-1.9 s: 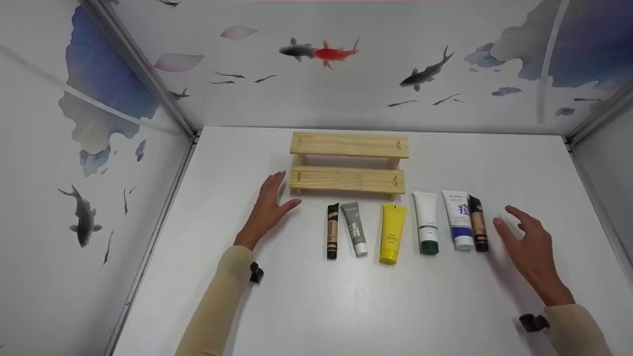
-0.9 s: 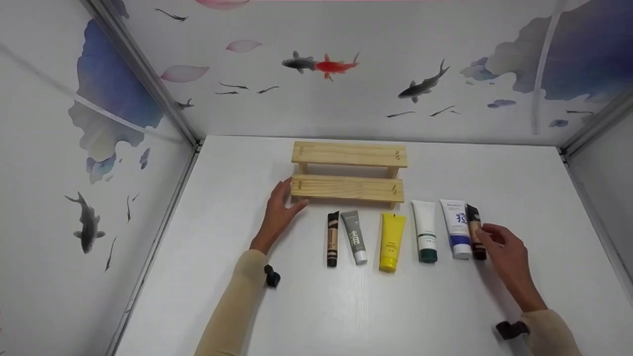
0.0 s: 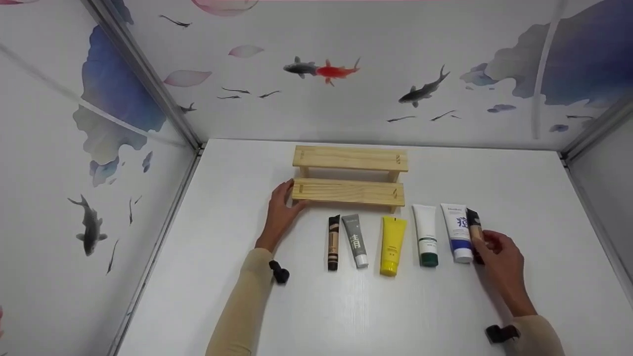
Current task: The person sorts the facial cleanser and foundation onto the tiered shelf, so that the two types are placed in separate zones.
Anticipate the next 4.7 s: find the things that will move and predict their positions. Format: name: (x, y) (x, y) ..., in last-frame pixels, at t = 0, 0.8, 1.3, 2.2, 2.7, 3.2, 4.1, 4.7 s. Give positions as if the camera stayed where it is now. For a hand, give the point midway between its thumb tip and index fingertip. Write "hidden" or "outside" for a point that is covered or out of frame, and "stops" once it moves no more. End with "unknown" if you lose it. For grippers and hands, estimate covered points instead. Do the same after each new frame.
tan foundation tube with black ends: (477, 235) (476, 234) (478, 232) (481, 210) (469, 197) (455, 188) (434, 166) (415, 158)
right hand: (482, 235) (481, 235) (481, 233) (485, 210) (472, 197) (458, 191) (436, 169) (417, 162)

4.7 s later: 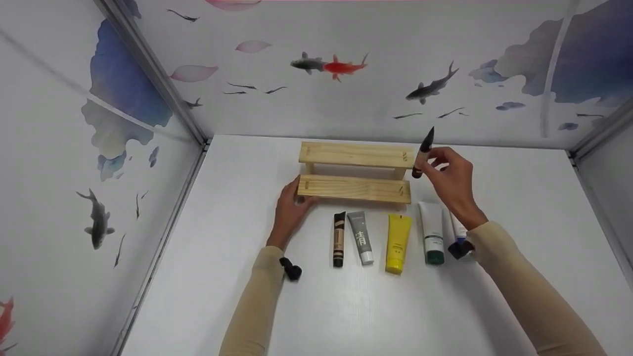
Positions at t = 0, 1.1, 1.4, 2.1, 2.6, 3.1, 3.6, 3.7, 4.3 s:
tan foundation tube with black ends: (422, 155) (386, 141) (378, 139) (356, 138) (348, 136) (335, 132) (321, 134) (318, 135) (315, 136)
right hand: (424, 159) (389, 146) (380, 143) (360, 143) (351, 141) (338, 136) (324, 139) (321, 140) (317, 141)

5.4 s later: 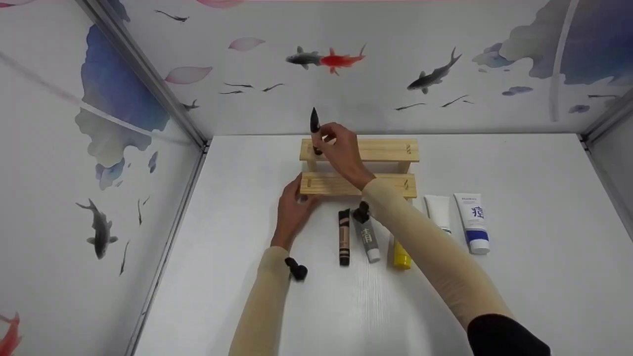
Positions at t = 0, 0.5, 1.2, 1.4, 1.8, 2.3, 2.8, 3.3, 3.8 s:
right hand: (319, 138) (319, 138) (341, 145) (350, 148) (365, 157) (378, 167) (378, 185) (375, 204) (373, 221)

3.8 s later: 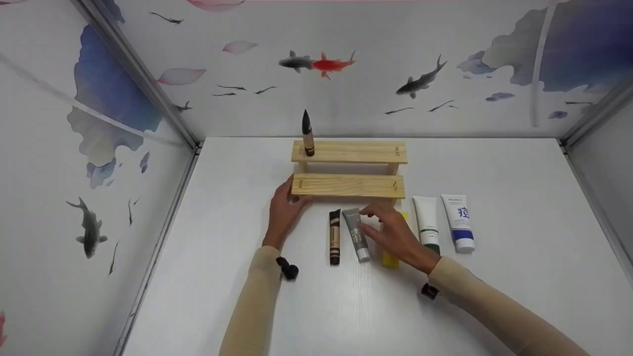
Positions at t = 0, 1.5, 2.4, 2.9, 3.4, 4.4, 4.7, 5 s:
gray tube with white cap: (356, 234) (357, 234) (357, 233) (356, 233) (359, 230) (381, 212) (391, 205) (398, 201)
right hand: (363, 220) (361, 230) (361, 233) (361, 233) (363, 231) (384, 212) (395, 207) (402, 203)

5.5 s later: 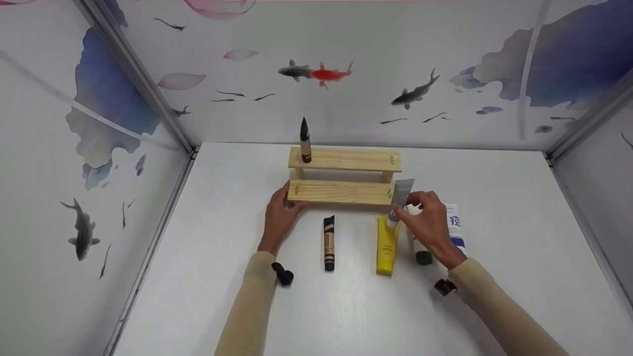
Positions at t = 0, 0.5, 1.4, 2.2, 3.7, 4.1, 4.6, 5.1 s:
gray tube with white cap: (399, 203) (406, 185) (418, 157) (402, 147) (363, 143) (357, 141) (350, 140) (341, 139)
right hand: (402, 204) (410, 189) (421, 162) (406, 152) (367, 149) (361, 146) (354, 144) (346, 143)

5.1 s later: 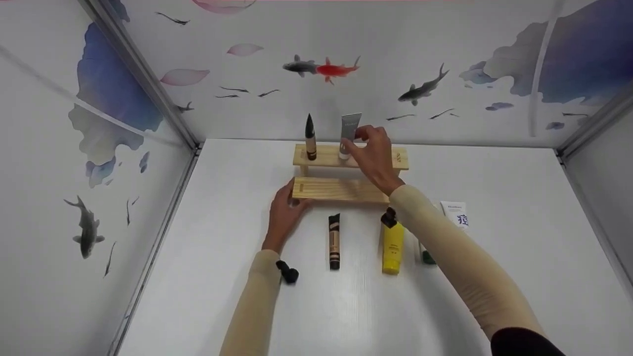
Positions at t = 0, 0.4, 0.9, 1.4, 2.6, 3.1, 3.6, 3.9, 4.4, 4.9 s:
gray tube with white cap: (347, 135) (341, 137) (334, 138) stops
right hand: (352, 140) (345, 141) (339, 142) (338, 143) (353, 176) (360, 190) (362, 203) (361, 210) (352, 225) (346, 234)

